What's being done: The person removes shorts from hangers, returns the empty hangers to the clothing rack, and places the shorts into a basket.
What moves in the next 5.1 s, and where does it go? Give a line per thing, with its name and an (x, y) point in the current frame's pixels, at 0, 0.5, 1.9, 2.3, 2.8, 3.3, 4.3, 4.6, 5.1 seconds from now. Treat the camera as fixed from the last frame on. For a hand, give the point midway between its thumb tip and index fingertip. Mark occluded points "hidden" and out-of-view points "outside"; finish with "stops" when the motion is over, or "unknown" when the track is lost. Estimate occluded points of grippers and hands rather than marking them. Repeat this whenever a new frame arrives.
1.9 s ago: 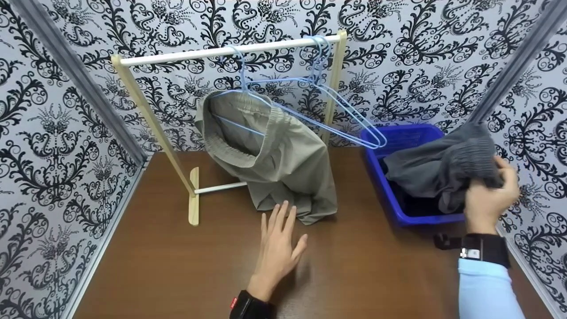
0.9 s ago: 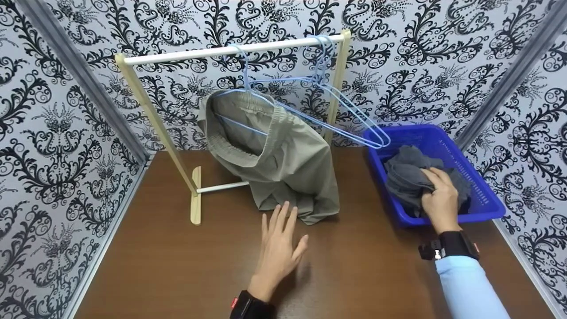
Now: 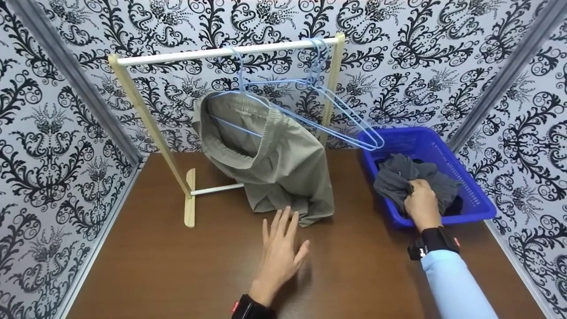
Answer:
left hand: (304, 229) (310, 228) (296, 228) (291, 226) (284, 222) (275, 212) (262, 177) (260, 171) (260, 163)
right hand: (412, 192) (410, 195) (407, 185) (403, 176) (378, 166) (342, 158) (303, 141) (299, 140) (306, 143)

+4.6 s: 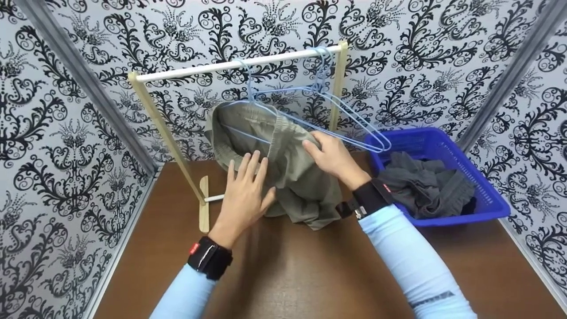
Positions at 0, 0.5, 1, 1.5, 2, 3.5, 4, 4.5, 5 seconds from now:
khaki shorts: (283, 165) (284, 163) (282, 162) (281, 158) (284, 165) (300, 191) (306, 196) (305, 203) (307, 204)
light blue wire hanger: (255, 120) (257, 119) (255, 116) (258, 110) (266, 121) (291, 165) (296, 176) (298, 186) (306, 187)
left hand: (270, 176) (270, 168) (267, 161) (264, 158) (263, 160) (257, 171) (253, 171) (251, 175) (255, 179)
right hand: (307, 145) (314, 147) (317, 143) (322, 140) (329, 149) (357, 193) (366, 202) (368, 210) (374, 208)

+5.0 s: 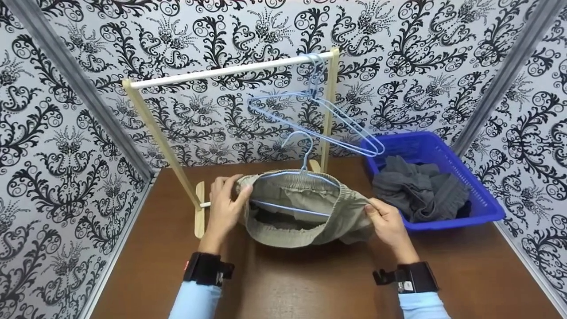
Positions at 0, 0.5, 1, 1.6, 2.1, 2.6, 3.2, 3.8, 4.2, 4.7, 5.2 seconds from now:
khaki shorts: (302, 209) (304, 214) (303, 218) (300, 224) (297, 227) stops
light blue wire hanger: (300, 191) (303, 196) (305, 199) (308, 213) (308, 221) (309, 225) (307, 227) (305, 227) (307, 225) (311, 224) (313, 225)
left hand: (249, 184) (255, 197) (253, 202) (259, 211) (263, 216) (261, 218) (255, 222) (254, 222) (252, 218) (249, 213) (247, 208)
right hand: (368, 212) (368, 207) (368, 206) (363, 221) (358, 236) (354, 239) (356, 241) (353, 239) stops

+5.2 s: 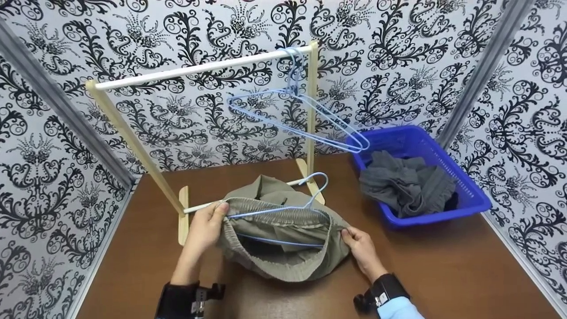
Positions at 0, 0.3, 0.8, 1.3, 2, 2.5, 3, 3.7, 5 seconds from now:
left hand: (229, 212) (228, 212) (226, 210) (223, 208) stops

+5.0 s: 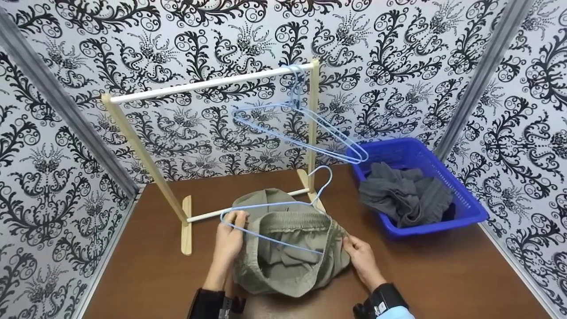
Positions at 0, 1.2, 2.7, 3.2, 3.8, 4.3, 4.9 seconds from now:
light blue wire hanger: (300, 225) (300, 225) (304, 232) (302, 232) (292, 231) (285, 229) (280, 224)
left hand: (247, 217) (247, 208) (277, 219) (274, 220) (264, 221) (253, 220) (245, 218)

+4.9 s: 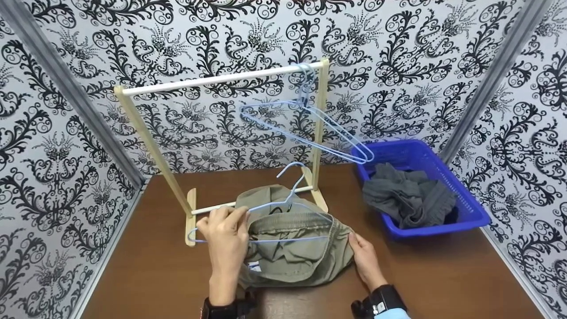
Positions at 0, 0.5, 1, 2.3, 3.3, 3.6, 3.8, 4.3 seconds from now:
light blue wire hanger: (284, 220) (279, 217) (272, 214) (282, 211) (298, 222) (301, 225) (303, 223) (303, 218)
left hand: (250, 213) (245, 211) (237, 209) (247, 209) (260, 214) (265, 214) (267, 212) (268, 208)
right hand: (350, 234) (350, 234) (351, 234) (355, 220) (363, 231) (364, 237) (366, 237) (370, 238)

